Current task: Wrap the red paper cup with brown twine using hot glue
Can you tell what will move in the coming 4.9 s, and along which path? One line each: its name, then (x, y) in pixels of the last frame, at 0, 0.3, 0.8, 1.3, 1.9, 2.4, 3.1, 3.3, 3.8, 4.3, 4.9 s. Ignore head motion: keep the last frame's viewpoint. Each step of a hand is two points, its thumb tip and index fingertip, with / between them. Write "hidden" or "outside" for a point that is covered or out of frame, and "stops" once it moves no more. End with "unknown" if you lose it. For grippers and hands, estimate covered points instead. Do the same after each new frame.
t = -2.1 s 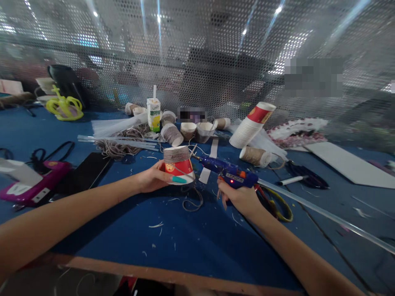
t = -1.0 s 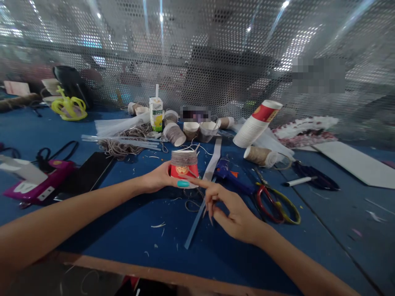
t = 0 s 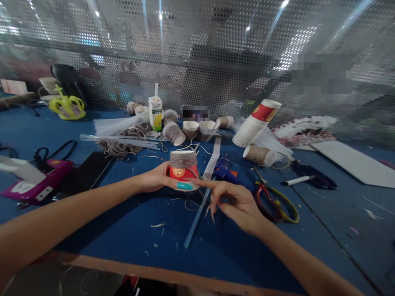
left hand: (183, 187)/(194, 168) (182, 189)/(194, 168) (181, 188)/(193, 169) (182, 188)/(193, 170) (181, 191)/(192, 172) (185, 187)/(193, 170) (184, 189)/(193, 171) (187, 188)/(193, 170) (192, 190)/(195, 170) (184, 186)/(193, 167) (182, 185)/(191, 170)
right hand: (219, 203)/(219, 207) (215, 201)/(218, 202) (224, 188)/(227, 190) (226, 185)/(228, 167) (215, 194)/(199, 173) (214, 193)/(199, 179) (216, 190)/(202, 172) (224, 186)/(213, 172) (212, 192)/(190, 172) (219, 185)/(204, 171) (206, 205)/(195, 191)

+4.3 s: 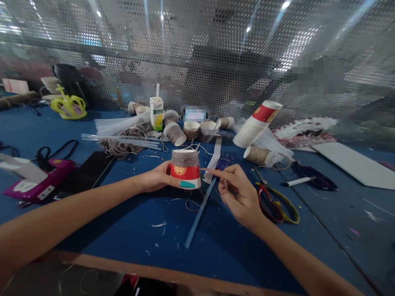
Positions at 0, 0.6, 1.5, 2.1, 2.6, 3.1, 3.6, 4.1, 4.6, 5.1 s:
left hand: (186, 186)/(194, 167) (184, 186)/(193, 170) (182, 189)/(192, 170) (180, 188)/(192, 171) (182, 189)/(193, 172) (181, 186)/(192, 173) (180, 186)/(191, 171) (181, 185)/(192, 170) (187, 187)/(193, 169) (193, 193)/(195, 171)
right hand: (221, 186)/(206, 172) (208, 205)/(197, 192) (210, 201)/(194, 174) (219, 197)/(208, 177) (216, 197)/(199, 178) (219, 192)/(205, 176) (222, 192)/(206, 179) (217, 193)/(199, 173) (215, 196)/(192, 175) (214, 200)/(189, 178)

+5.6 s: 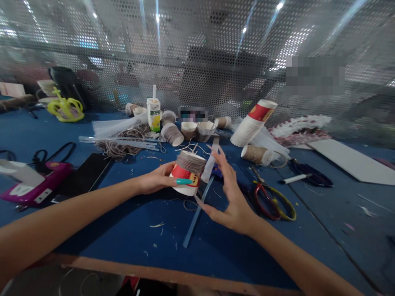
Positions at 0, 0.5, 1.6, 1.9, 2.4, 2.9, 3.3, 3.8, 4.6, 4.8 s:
red paper cup partly wrapped in brown twine: (188, 173) (189, 176) (182, 166) stops
blue hot glue gun: (238, 182) (238, 182) (250, 149) (237, 159) (231, 181) (231, 183) (230, 183) (232, 183) (237, 180) (238, 179)
left hand: (181, 183)/(191, 169) (185, 193)/(195, 174) (184, 182)/(188, 162) (188, 180)/(189, 163) (187, 183)/(189, 164) (188, 186)/(188, 164) (188, 186)/(188, 164) (188, 185)/(189, 165) (183, 184)/(190, 163) (183, 185)/(190, 163)
right hand: (203, 198)/(223, 152) (201, 196)/(212, 155) (236, 153)/(238, 157) (225, 168)/(220, 174) (211, 184)/(216, 189) (213, 184)/(219, 193) (214, 183)/(222, 194) (216, 183)/(225, 194) (220, 183)/(227, 194) (221, 182)/(229, 194)

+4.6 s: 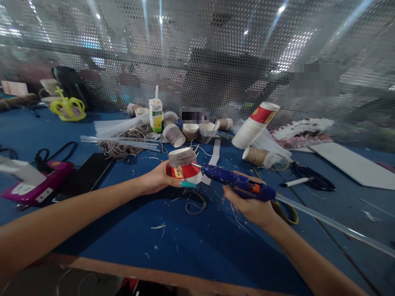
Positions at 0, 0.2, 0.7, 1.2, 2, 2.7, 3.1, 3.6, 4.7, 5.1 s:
blue hot glue gun: (241, 183) (242, 182) (244, 181) (243, 180) (224, 168) stops
right hand: (223, 185)/(229, 197) (224, 184)/(231, 196) (226, 185)/(232, 199) (224, 184)/(233, 199) (229, 178)/(235, 162) (215, 214)/(214, 207) (217, 209)/(220, 201) (224, 198)/(232, 189) (221, 205)/(224, 192) (224, 193)/(231, 182)

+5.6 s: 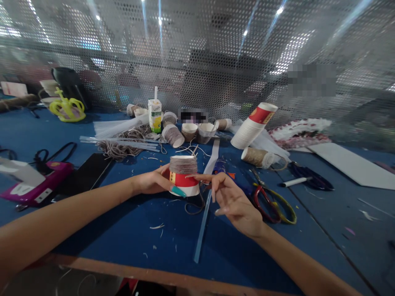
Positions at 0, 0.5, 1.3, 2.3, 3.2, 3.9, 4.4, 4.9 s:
red paper cup partly wrapped in brown twine: (183, 175) (181, 175) (183, 176) (182, 166) (180, 167) (182, 169) stops
blue hot glue gun: (223, 170) (223, 170) (223, 170) (223, 174) (250, 162) (228, 189) stops
left hand: (175, 191)/(192, 170) (179, 193)/(191, 173) (176, 188)/(192, 169) (178, 189)/(189, 164) (175, 178)/(187, 166) (185, 185)/(192, 169) stops
right hand: (221, 212)/(219, 192) (215, 209)/(215, 197) (217, 208)/(218, 203) (218, 180)/(228, 173) (241, 167)/(231, 176) (211, 190)/(216, 198) (210, 192)/(213, 198) (211, 192)/(218, 200)

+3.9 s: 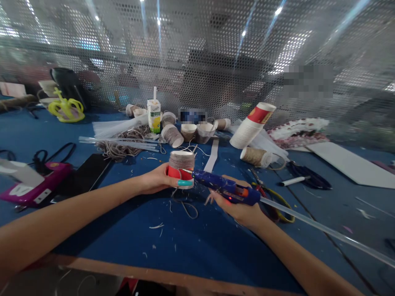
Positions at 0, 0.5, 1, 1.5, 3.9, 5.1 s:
blue hot glue gun: (227, 188) (225, 189) (227, 189) (230, 189) (223, 176) (223, 176)
left hand: (184, 185)/(191, 169) (184, 186)/(191, 171) (184, 186)/(192, 171) (183, 184)/(192, 170) (179, 172)/(188, 165) (180, 168)/(189, 164)
right hand: (210, 189)/(215, 197) (209, 192)/(212, 198) (210, 191)/(217, 200) (213, 190)/(221, 199) (223, 194)/(223, 179) (216, 202)/(217, 201)

